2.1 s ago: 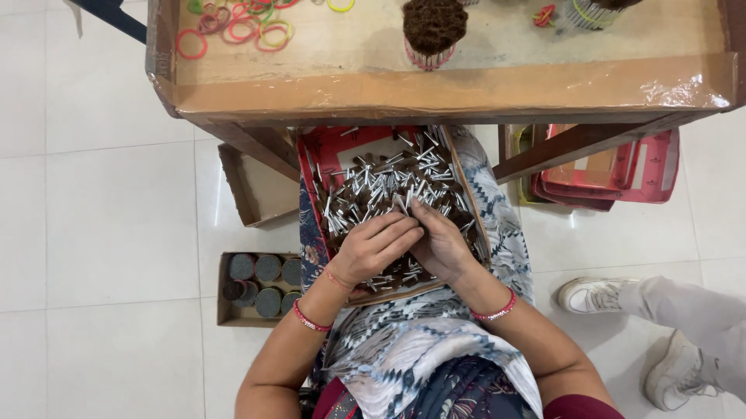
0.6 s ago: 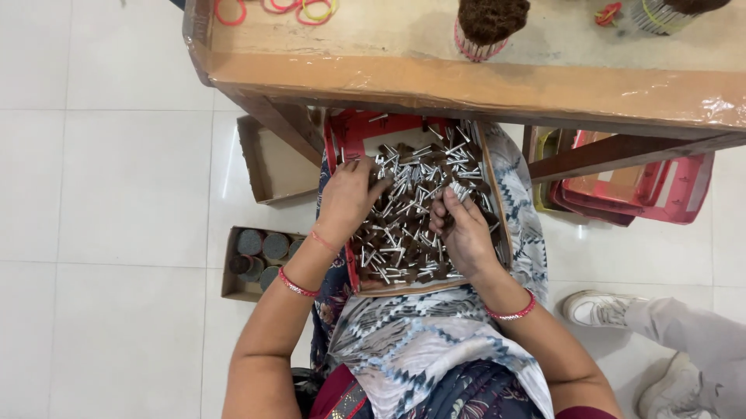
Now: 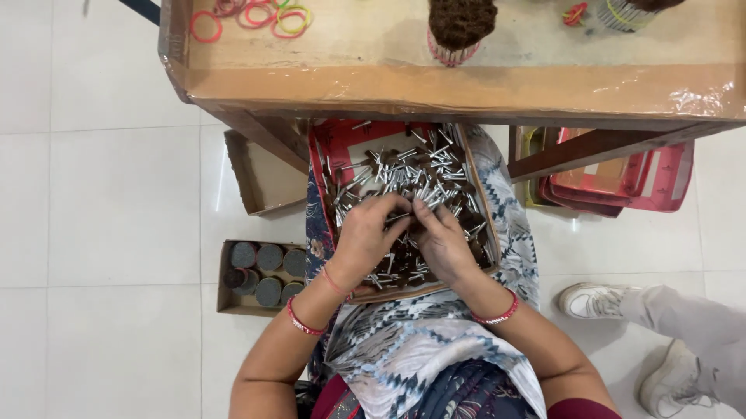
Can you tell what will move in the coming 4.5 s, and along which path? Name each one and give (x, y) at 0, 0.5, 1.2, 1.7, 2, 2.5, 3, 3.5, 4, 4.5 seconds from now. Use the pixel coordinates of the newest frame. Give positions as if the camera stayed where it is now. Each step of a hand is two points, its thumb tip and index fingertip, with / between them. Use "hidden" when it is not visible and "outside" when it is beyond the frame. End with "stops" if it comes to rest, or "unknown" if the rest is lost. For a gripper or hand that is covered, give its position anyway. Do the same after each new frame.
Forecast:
bunch of small brown-bristled brushes with silver stems: (425, 205) (427, 214) (450, 229) (455, 215) (456, 221) (472, 212) (463, 210) (439, 216) (428, 220) (432, 221)
left hand: (409, 222)/(407, 208) (417, 205)/(418, 196) (434, 186)/(438, 166) (433, 223)/(438, 209) (438, 241)/(457, 225) (405, 183)/(410, 175) (400, 215)/(379, 203) (419, 231)/(416, 213) (410, 190)/(410, 181) (417, 249)/(431, 235)
right hand: (424, 202)/(415, 195) (434, 209)/(420, 205) (442, 225)/(436, 232) (455, 204)/(444, 207) (456, 209)/(443, 212) (459, 206)/(454, 207) (461, 197)/(451, 212) (430, 209)/(420, 205) (428, 214)/(415, 217) (426, 214)/(418, 215)

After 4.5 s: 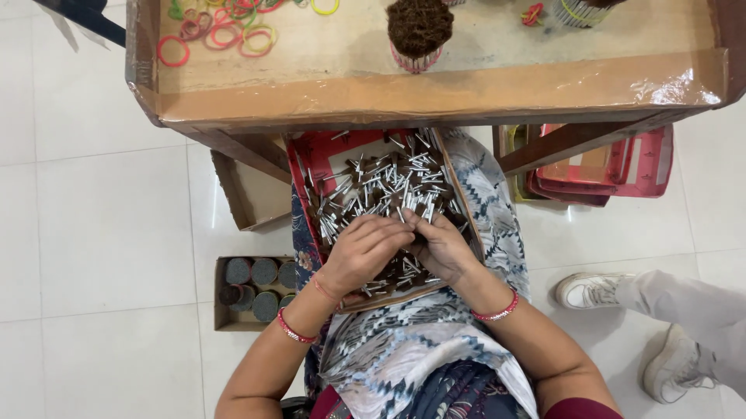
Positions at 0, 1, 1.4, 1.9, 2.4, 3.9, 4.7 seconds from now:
bunch of small brown-bristled brushes with silver stems: (415, 219) (412, 216) (411, 216) (458, 200) (438, 217) (434, 214) (437, 210)
left hand: (400, 247)/(411, 232) (393, 214)/(393, 196) (414, 239)/(405, 184) (397, 257)/(398, 239) (412, 237)/(408, 223) (418, 206)/(415, 184) (438, 245)/(454, 178)
right hand: (412, 212)/(404, 214) (405, 219)/(392, 215) (411, 218)/(399, 216) (449, 192)/(439, 198) (432, 211)/(423, 217) (432, 210)/(417, 204) (430, 212)/(418, 208)

